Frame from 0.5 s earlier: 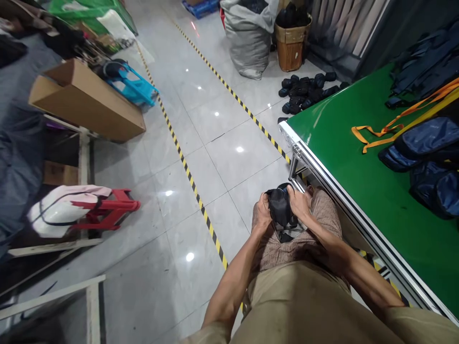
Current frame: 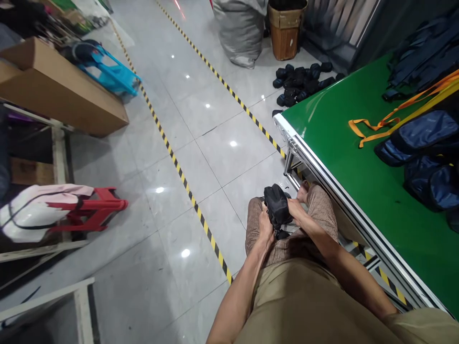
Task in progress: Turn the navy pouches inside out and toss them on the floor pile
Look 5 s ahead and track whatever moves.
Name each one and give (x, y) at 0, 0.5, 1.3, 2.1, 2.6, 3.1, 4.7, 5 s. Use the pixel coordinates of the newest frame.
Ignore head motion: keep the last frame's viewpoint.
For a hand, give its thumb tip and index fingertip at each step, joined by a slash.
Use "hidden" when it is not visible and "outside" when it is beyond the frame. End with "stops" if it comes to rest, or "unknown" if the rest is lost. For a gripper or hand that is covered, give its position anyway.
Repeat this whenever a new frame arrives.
navy and black zip pouch: (278, 205) (279, 229) (307, 255) (304, 254) (316, 255) (324, 264) (317, 234) (359, 56)
left hand: (267, 202)/(274, 212) (253, 207)/(261, 204) (305, 260)/(304, 259) unknown

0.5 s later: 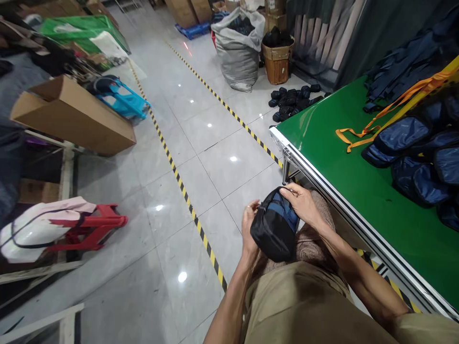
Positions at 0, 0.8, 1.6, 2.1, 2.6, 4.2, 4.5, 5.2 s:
navy and black zip pouch: (275, 226) (304, 249) (301, 251) (312, 250) (320, 259) (314, 231) (332, 78) hidden
navy zip pouch: (420, 182) (420, 182) (420, 182) (420, 182) (420, 182) (420, 182) (420, 182) (380, 189)
left hand: (251, 205)/(259, 204) (300, 252)/(301, 255) unknown
right hand: (281, 189)/(280, 196) (305, 239)/(306, 245) (314, 252)/(313, 260) (321, 222)/(320, 234) (324, 224)/(321, 231) (324, 207)/(316, 207) (368, 158)/(379, 144) (384, 195)/(384, 203)

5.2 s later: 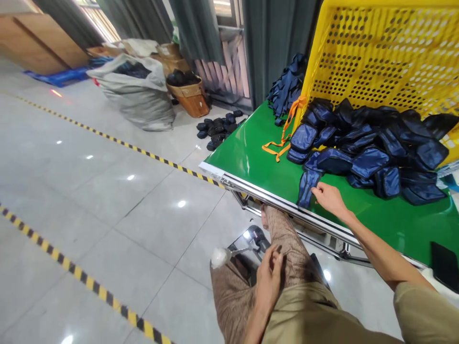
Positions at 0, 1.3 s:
navy zip pouch: (308, 186) (268, 240)
left hand: (280, 253)/(278, 245) (267, 268)/(276, 257)
right hand: (312, 190)/(315, 196) (278, 236)/(282, 221)

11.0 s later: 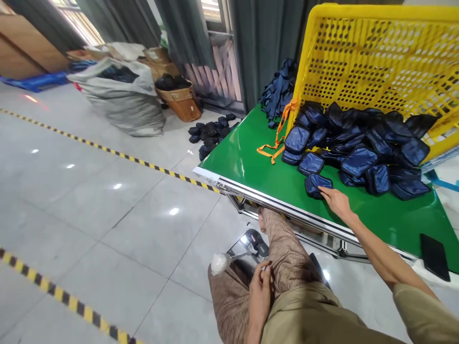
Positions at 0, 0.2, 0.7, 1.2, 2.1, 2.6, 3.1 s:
navy zip pouch: (318, 185) (302, 200) (271, 249) (269, 256) (274, 256) (270, 241) (236, 269)
right hand: (322, 193)/(318, 190) (304, 198)/(309, 203) (272, 236)/(273, 243) (274, 248)/(276, 257) (276, 243)/(287, 249) (276, 236)/(275, 235) unknown

